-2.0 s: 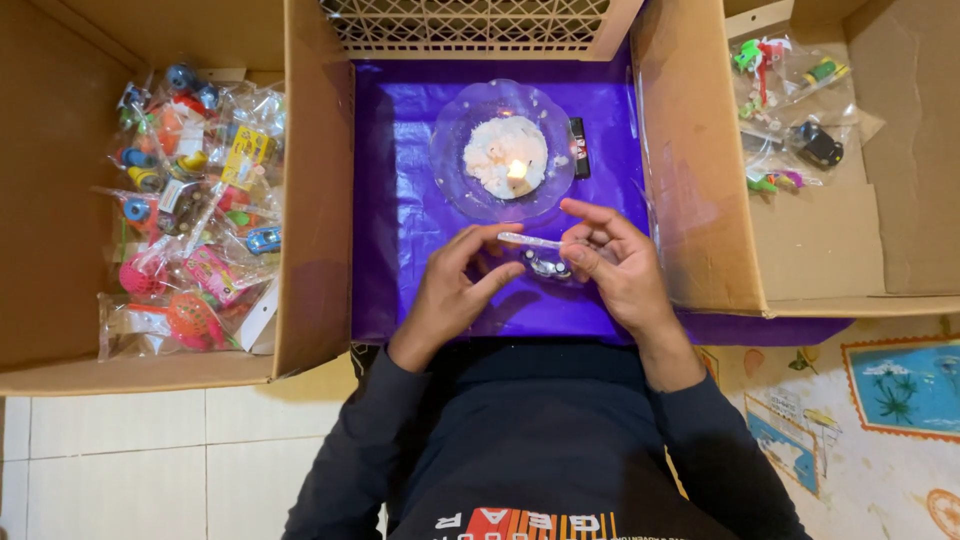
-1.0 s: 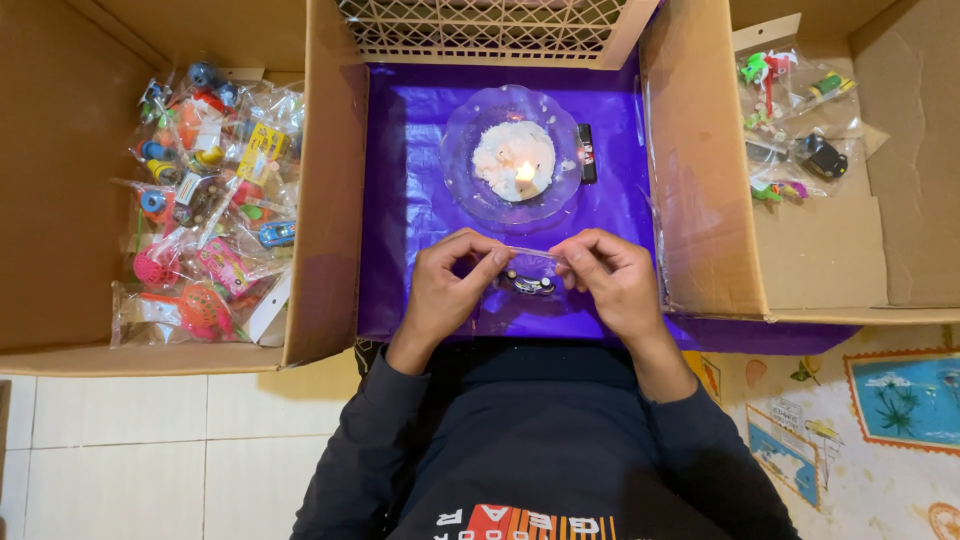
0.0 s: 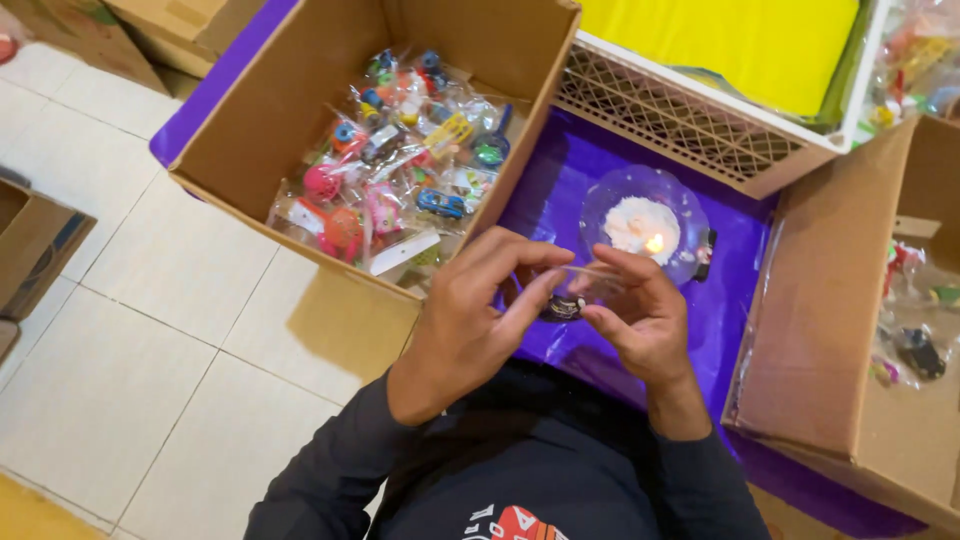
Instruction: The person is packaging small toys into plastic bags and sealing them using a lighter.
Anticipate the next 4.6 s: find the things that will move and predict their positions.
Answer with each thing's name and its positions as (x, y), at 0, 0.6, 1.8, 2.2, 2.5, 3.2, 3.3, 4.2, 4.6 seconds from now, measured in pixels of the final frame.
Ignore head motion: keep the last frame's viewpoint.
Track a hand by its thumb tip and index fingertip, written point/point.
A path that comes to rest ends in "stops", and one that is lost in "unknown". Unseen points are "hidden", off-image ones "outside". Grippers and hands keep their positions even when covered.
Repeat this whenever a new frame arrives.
clear bag with black toy car: (566, 301) (390, 160) (402, 154) stops
clear bag with red and green toys: (900, 262) (900, 262) (900, 262) (900, 262) (910, 261) outside outside (773, 342) (747, 336)
left hand: (561, 272)/(571, 254) (389, 203)/(366, 202) (389, 208)/(416, 184) (674, 359)/(702, 337) (764, 345)/(806, 366) outside outside (771, 290)/(760, 274) (739, 290)/(734, 259)
right hand: (581, 309)/(599, 242) (409, 163)/(437, 92) (935, 460)/(909, 427) outside (921, 299)/(931, 291) outside outside (802, 350)/(803, 305) (776, 329)/(775, 322)

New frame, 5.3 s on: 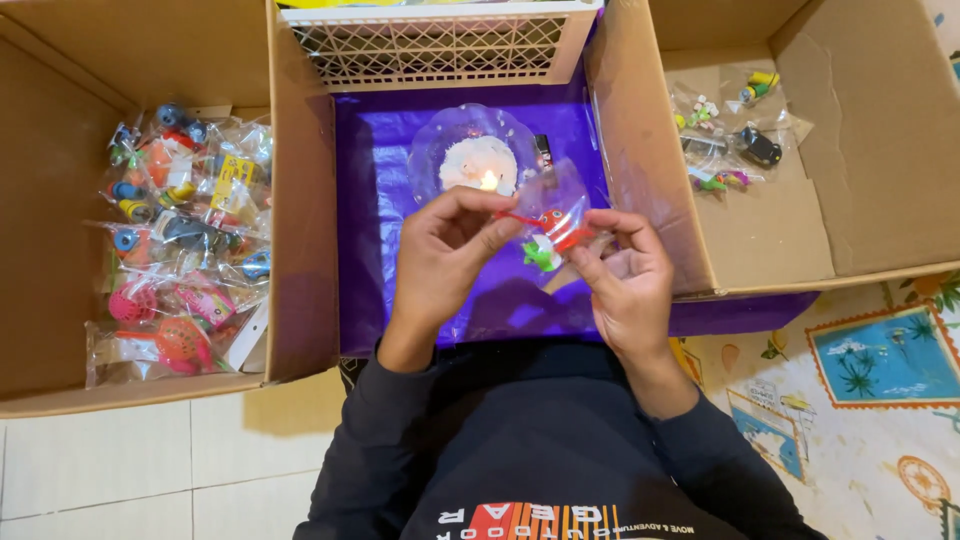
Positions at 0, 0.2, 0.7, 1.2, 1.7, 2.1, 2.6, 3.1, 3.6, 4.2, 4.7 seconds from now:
clear bag with red and green toys: (554, 229) (557, 239) (559, 244) (547, 249) (532, 255) (510, 272) (504, 283) (524, 287) (504, 324) (498, 316) (499, 316)
left hand: (519, 224)/(508, 199) (517, 230)/(514, 209) (489, 252)/(493, 236) (487, 250)/(485, 227) (477, 228)/(492, 211) (490, 244)/(500, 193) (504, 263)/(493, 194) (499, 253)/(493, 184) (484, 280)/(483, 264) (484, 283)/(481, 285) (484, 291)/(476, 300)
right hand: (576, 246)/(598, 215) (589, 240)/(601, 219) (605, 230)/(618, 197) (584, 233)/(593, 205) (579, 241)/(579, 219) (551, 275)/(539, 231) (563, 241)/(549, 233) (551, 247)/(544, 241) (517, 267)/(516, 256) (508, 269)/(503, 259) (507, 277)/(513, 288)

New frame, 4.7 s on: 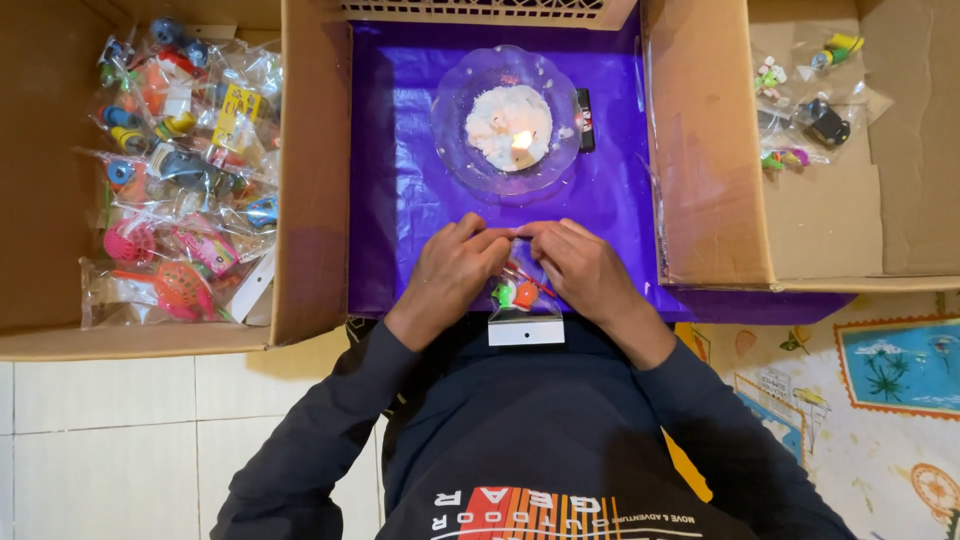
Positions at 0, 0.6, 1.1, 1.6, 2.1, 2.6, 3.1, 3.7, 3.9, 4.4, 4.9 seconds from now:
left hand: (505, 259)/(496, 268) (486, 248)/(485, 269) (472, 251)/(472, 276) (468, 262)/(478, 265) (496, 241)/(493, 227) (495, 242)/(493, 233) (490, 240)/(495, 234) (489, 238)/(498, 244) (493, 239)/(493, 247) (499, 255)/(497, 250) (500, 264)/(507, 253)
right hand: (533, 247)/(539, 260) (550, 239)/(549, 254) (564, 246)/(562, 257) (571, 243)/(569, 249) (541, 240)/(540, 225) (541, 240)/(536, 227) (542, 238)/(539, 230) (550, 239)/(543, 245) (551, 242)/(546, 248) (560, 257)/(542, 256) (553, 258)/(526, 240)

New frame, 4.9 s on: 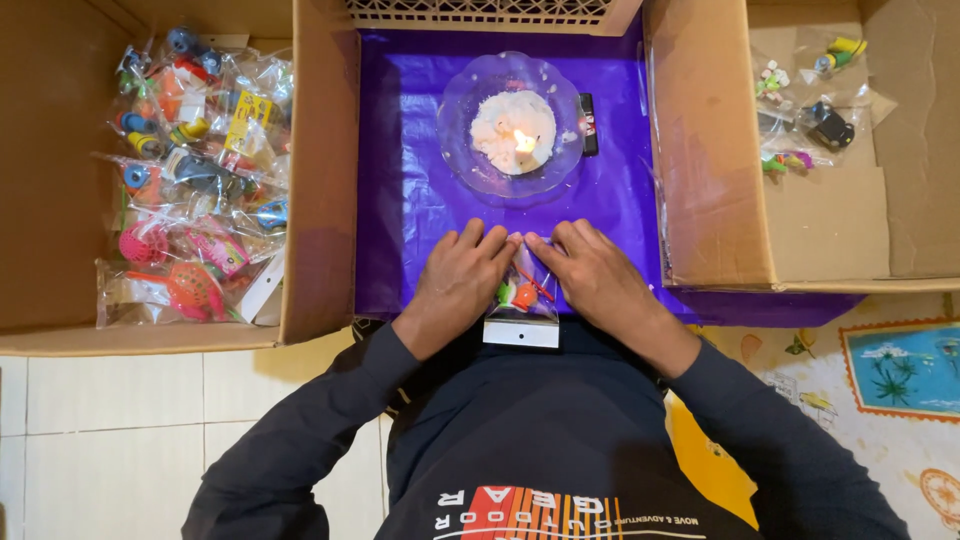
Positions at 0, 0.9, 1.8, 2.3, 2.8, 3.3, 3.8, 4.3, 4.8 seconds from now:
left hand: (504, 263)/(511, 253) (484, 262)/(500, 250) (508, 244)/(495, 237) (498, 246)/(496, 252) (502, 261)/(497, 263) (499, 268)/(502, 263) (494, 264)/(498, 256) (514, 251)/(507, 248) (520, 251)/(521, 244)
right hand: (556, 258)/(530, 240) (577, 262)/(555, 247) (549, 246)/(552, 239) (550, 252)/(550, 249) (551, 263)/(539, 255) (556, 259)/(524, 250) (582, 266)/(554, 257) (540, 251)/(540, 240) (545, 249)/(548, 230)

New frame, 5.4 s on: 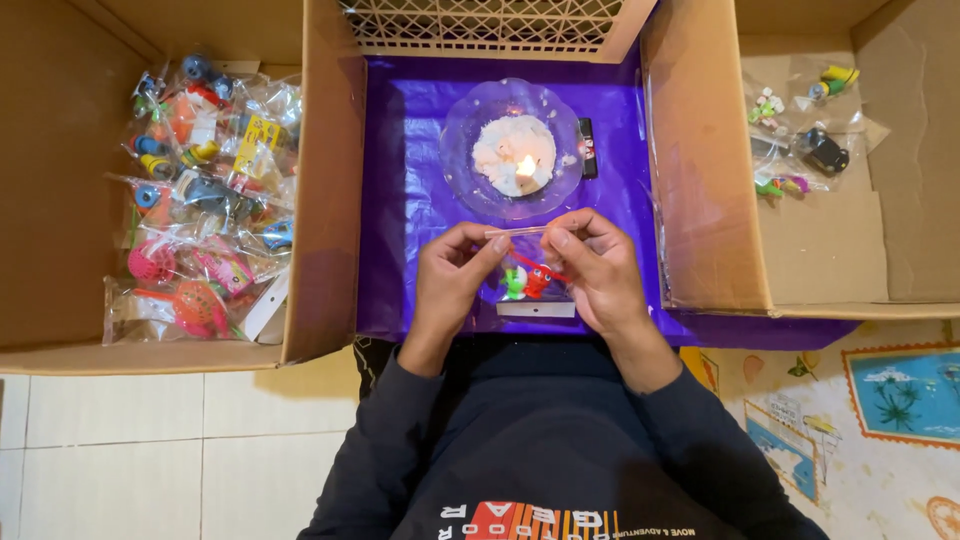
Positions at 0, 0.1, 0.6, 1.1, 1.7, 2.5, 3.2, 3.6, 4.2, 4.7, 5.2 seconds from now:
clear bag with red and green toys: (530, 279) (528, 278) (518, 263) (494, 233) (483, 222) (491, 217) (511, 215) (524, 217) (547, 217) (567, 220) (558, 217)
left hand: (507, 241)/(507, 232) (505, 237)/(504, 230) (488, 223)/(489, 215) (466, 197)/(463, 200) (446, 182)/(448, 193) (453, 173)/(453, 185) (475, 172)/(474, 181) (491, 168)/(487, 178) (520, 167)/(512, 175) (542, 170)/(537, 180) (534, 165)/(529, 178)
right hand: (554, 231)/(553, 229) (553, 231)/(551, 229) (554, 214)/(554, 218) (531, 194)/(537, 202) (511, 172)/(524, 185) (517, 167)/(528, 176) (540, 165)/(554, 179) (555, 166)/(572, 182) (583, 170)/(594, 182) (607, 181)/(626, 201) (597, 176)/(618, 195)

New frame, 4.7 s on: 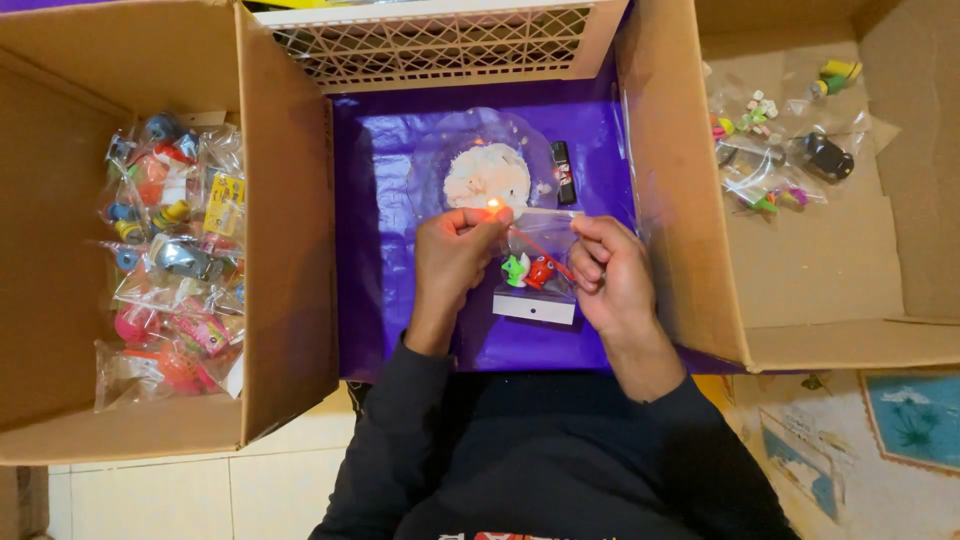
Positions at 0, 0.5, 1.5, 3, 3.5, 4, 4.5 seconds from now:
clear bag with red and green toys: (535, 267) (524, 266) (492, 265) (468, 265) (457, 267) (485, 264) (516, 265)
left hand: (505, 218)/(502, 227) (494, 216)/(491, 227) (454, 216)/(454, 222) (430, 218)/(431, 222) (417, 218)/(420, 223) (453, 215)/(450, 218) (493, 206)/(486, 210)
right hand: (576, 222)/(596, 243) (564, 219)/(586, 239) (528, 214)/(555, 233) (500, 213)/(519, 228) (488, 217)/(494, 224) (519, 211)/(543, 227) (558, 219)/(573, 232)

